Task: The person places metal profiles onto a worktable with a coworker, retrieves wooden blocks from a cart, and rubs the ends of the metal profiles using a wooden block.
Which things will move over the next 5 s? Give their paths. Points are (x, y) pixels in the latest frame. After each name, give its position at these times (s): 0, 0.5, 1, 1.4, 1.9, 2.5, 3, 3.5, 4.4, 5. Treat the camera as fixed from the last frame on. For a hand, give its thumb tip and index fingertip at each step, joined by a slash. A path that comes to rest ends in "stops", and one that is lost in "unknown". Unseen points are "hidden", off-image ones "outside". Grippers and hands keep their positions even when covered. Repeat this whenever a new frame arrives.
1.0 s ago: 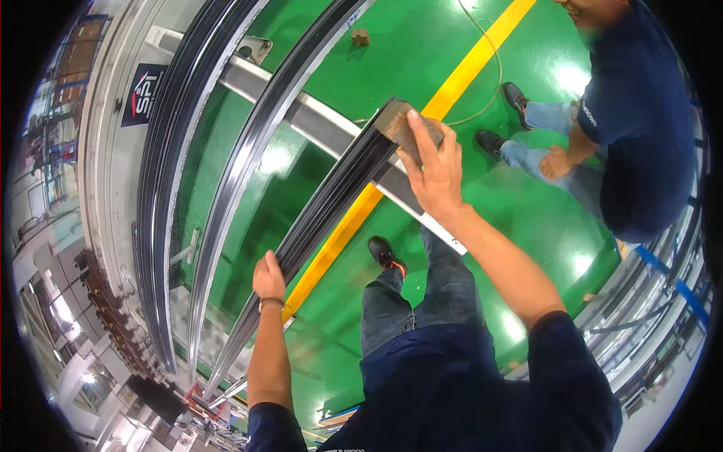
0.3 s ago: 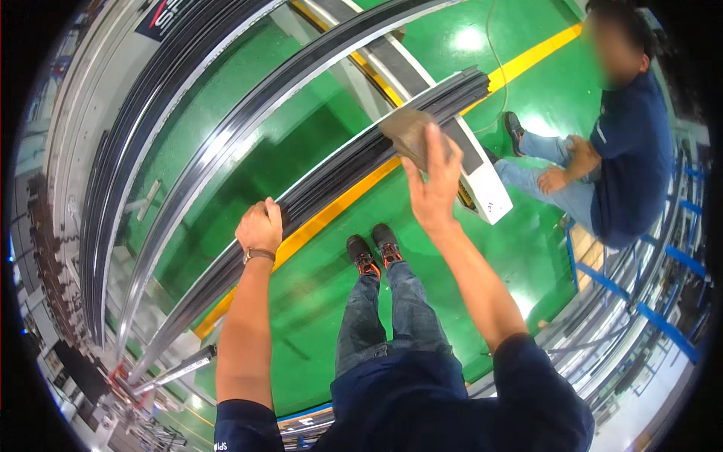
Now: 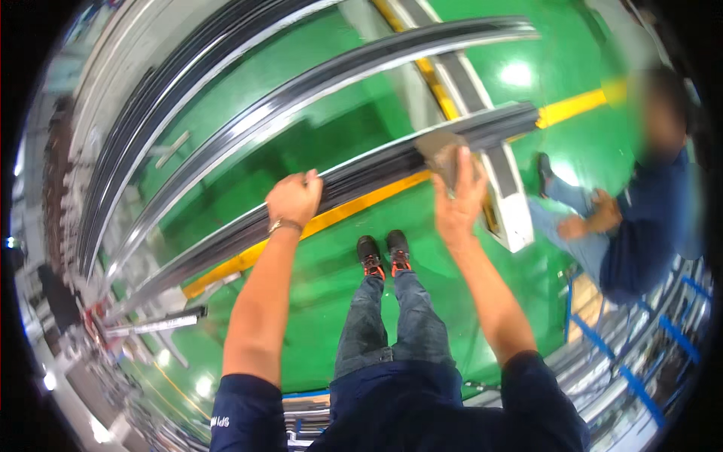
brown wooden block: (444, 157) (390, 181) (271, 232) (272, 233) (221, 253) (192, 272) (180, 282) (149, 302) (135, 305) (128, 310)
left hand: (314, 174)/(306, 186) (219, 223)/(222, 231) (228, 219)/(232, 228) (222, 230)/(222, 231) (180, 248)/(184, 251) (181, 252)/(188, 255) (152, 271)/(159, 274) (148, 277)/(153, 280) (128, 291)/(133, 292) (127, 294)/(133, 294)
right hand: (439, 178)/(464, 148) (391, 197)/(411, 165) (281, 247)/(272, 228) (280, 244)/(272, 225) (231, 266)/(216, 246) (203, 280)/(184, 271) (185, 288)/(173, 274) (163, 308)/(140, 304) (144, 310)/(128, 305) (136, 314)/(122, 308)

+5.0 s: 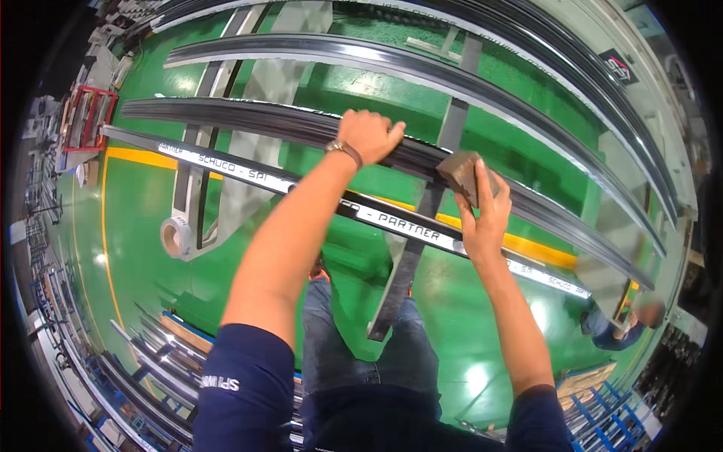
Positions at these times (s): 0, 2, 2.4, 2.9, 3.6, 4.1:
brown wooden block: (465, 177) (155, 121) (148, 111) (132, 112) (117, 113) (118, 113)
left hand: (401, 127)/(380, 134) (160, 89)/(160, 102) (153, 91)/(156, 102) (112, 105)/(114, 101) (128, 235)/(131, 236) (131, 246)/(134, 248)
right hand: (460, 198)/(478, 163) (164, 133)/(148, 108) (154, 122)/(142, 99) (139, 121)/(125, 104) (122, 124)/(110, 107) (123, 122)/(111, 105)

